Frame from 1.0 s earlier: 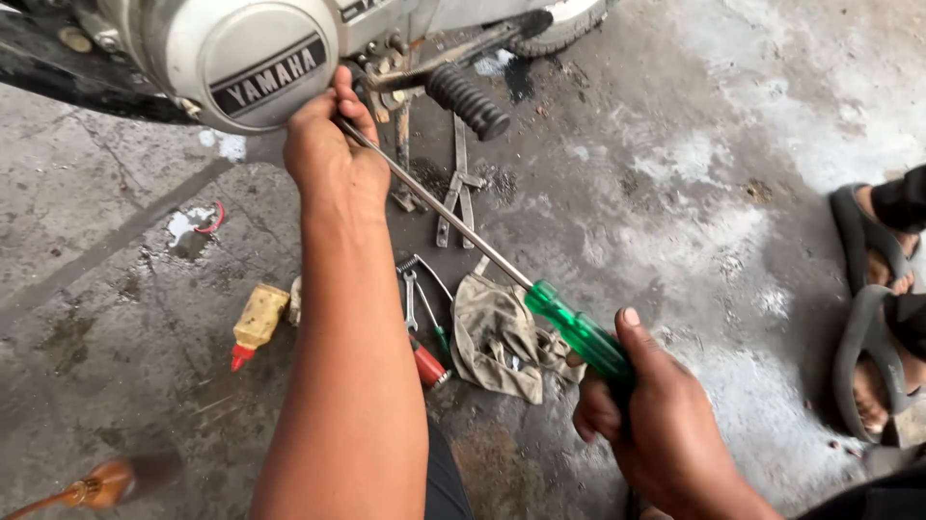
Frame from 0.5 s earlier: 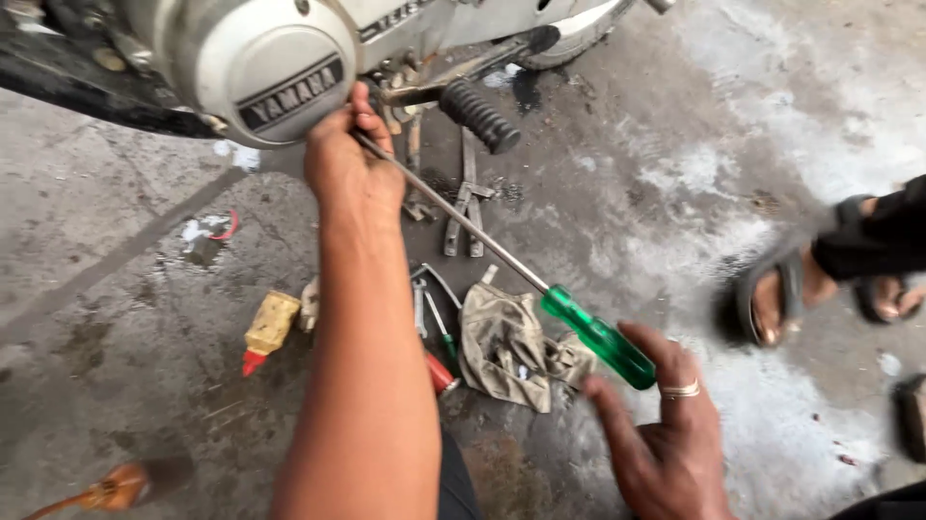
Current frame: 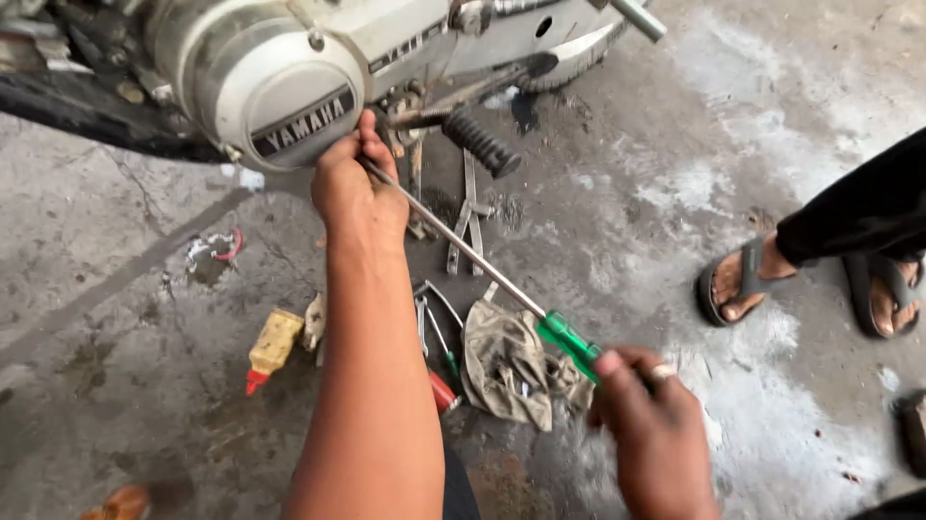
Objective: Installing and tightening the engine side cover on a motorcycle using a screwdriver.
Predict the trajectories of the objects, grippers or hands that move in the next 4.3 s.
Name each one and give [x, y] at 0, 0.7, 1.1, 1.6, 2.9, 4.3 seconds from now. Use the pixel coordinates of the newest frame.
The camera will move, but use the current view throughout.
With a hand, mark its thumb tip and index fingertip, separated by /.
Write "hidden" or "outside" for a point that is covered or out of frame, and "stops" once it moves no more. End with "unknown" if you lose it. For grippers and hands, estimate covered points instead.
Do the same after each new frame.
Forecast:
long green-handled screwdriver: [509, 286] [530, 283] [519, 284] [506, 285] [488, 295] [525, 213]
left hand: [357, 130]/[355, 113] [375, 125]/[374, 109] [373, 125]/[372, 111] [362, 135]/[360, 117] [368, 145]/[380, 141] [349, 32]/[369, 20]
right hand: [636, 377]/[601, 373] [582, 369]/[608, 341] [574, 377]/[601, 338] [562, 368]/[583, 335] [534, 331]/[539, 391] [590, 294]/[618, 272]

